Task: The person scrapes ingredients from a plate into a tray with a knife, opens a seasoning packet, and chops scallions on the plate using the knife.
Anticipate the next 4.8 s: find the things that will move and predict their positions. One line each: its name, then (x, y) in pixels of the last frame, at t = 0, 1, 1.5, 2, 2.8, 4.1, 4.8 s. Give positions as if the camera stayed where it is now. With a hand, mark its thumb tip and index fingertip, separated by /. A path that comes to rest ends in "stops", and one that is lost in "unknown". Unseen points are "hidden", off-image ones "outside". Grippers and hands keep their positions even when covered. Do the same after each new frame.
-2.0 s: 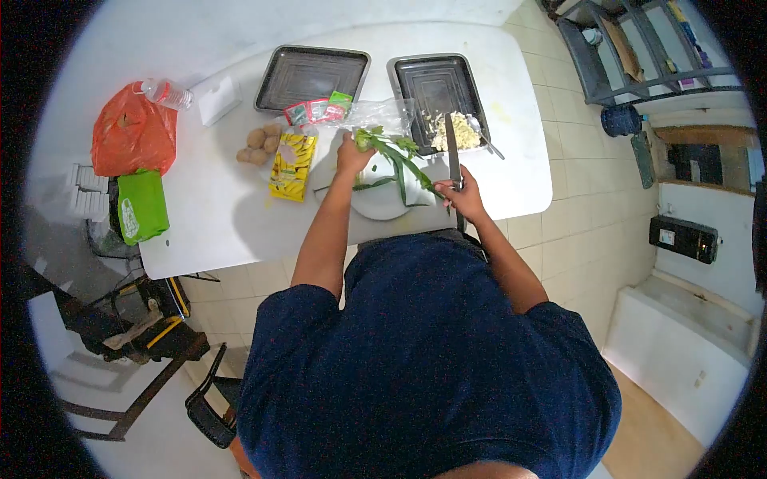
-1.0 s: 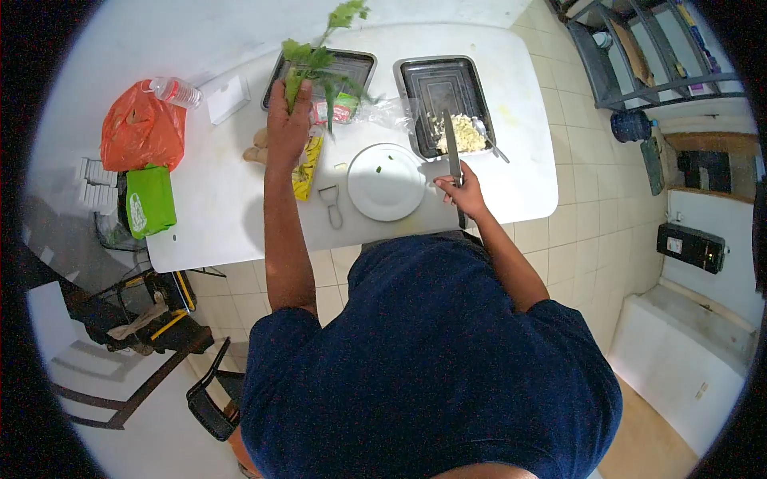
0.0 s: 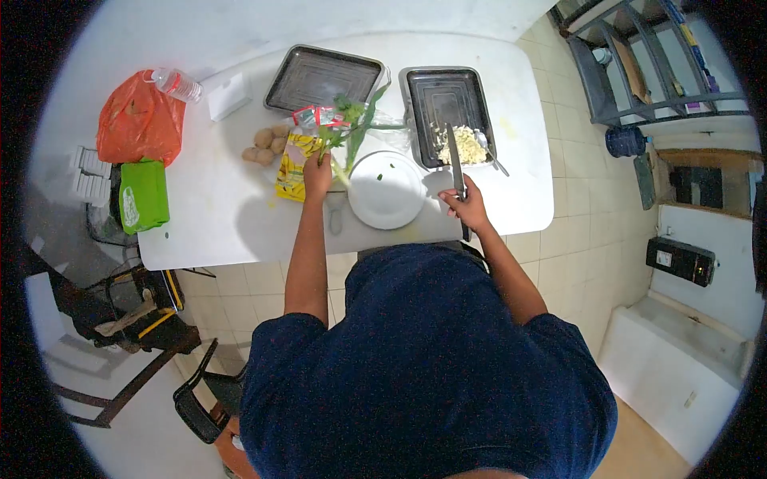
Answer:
kitchen knife: (457, 170) (410, 117) (379, 106) (392, 124) (395, 98) (415, 202) (409, 201)
bunch of scallions: (355, 134) (380, 129) (363, 127) (372, 123) (365, 121) (361, 131) (361, 131)
leafy celery sprig: (339, 123) (358, 126) (305, 125) (348, 127) (335, 134) (387, 194) (388, 190)
left hand: (328, 151)/(322, 147) (364, 146)/(379, 138) (318, 144)/(309, 137) (357, 148)/(357, 147) (331, 148)/(335, 138) (387, 204)/(387, 194) (392, 197)/(389, 192)
right hand: (442, 195)/(451, 178) (387, 149)/(398, 126) (373, 143)/(379, 106) (390, 158)/(398, 119) (390, 123)/(408, 95) (432, 225)/(429, 206) (432, 225)/(416, 202)

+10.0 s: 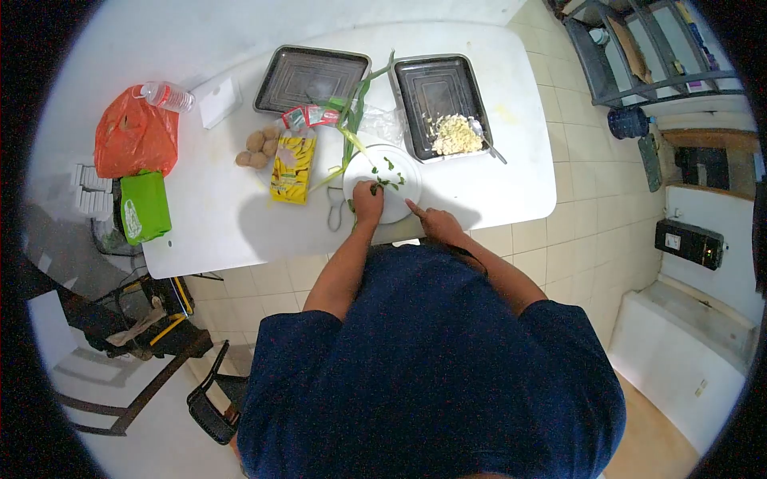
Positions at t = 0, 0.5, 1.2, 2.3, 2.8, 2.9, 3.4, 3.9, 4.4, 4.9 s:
kitchen knife: (401, 196) (401, 196) (412, 190) (403, 191) (408, 182) (408, 186) (400, 194) stops
left hand: (381, 187)/(376, 186) (383, 188)/(378, 189) (390, 188)/(381, 174) (380, 191)/(385, 186) (380, 206)/(384, 185) (381, 210)/(383, 186) (384, 216)/(383, 190) stops
right hand: (427, 222)/(408, 200) (428, 220)/(409, 200) (430, 215)/(417, 192) (426, 215)/(409, 194) (427, 203)/(412, 182) (427, 208)/(413, 188) (424, 215)/(405, 196) stops

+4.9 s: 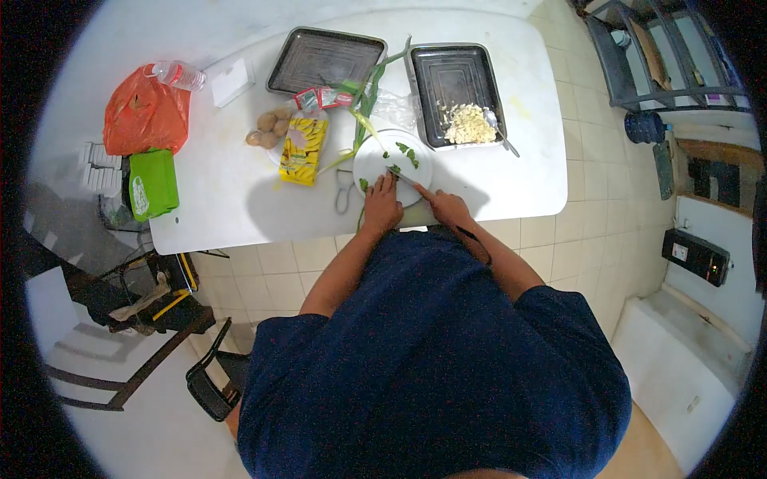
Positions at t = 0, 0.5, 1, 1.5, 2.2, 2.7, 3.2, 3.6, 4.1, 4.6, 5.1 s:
kitchen knife: (411, 182) (410, 181) (410, 180) (406, 178) (421, 182) (410, 178) (417, 176) (428, 177) (436, 173) (426, 173) (426, 176)
left hand: (396, 204)/(392, 176) (396, 201)/(392, 177) (393, 177)/(394, 173) (391, 173)/(393, 172) (392, 171)/(392, 169) (391, 174)/(391, 172) stops
right hand: (436, 204)/(415, 184) (433, 203)/(414, 183) (431, 199)/(418, 183) (426, 201)/(411, 179) (448, 209)/(430, 187) (436, 203)/(418, 182) (444, 199)/(424, 178) (455, 199)/(433, 178) (460, 191)/(442, 173) (453, 189)/(435, 173) (457, 194)/(434, 176)

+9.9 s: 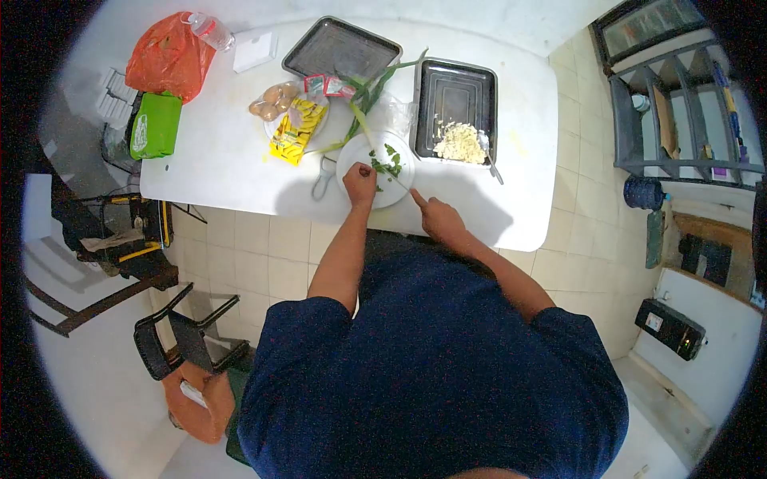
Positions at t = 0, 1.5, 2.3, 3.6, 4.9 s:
right hand: (429, 214)/(414, 189) (422, 210)/(405, 186) (423, 205)/(408, 182) (410, 206)/(401, 185) (409, 223)/(400, 195)

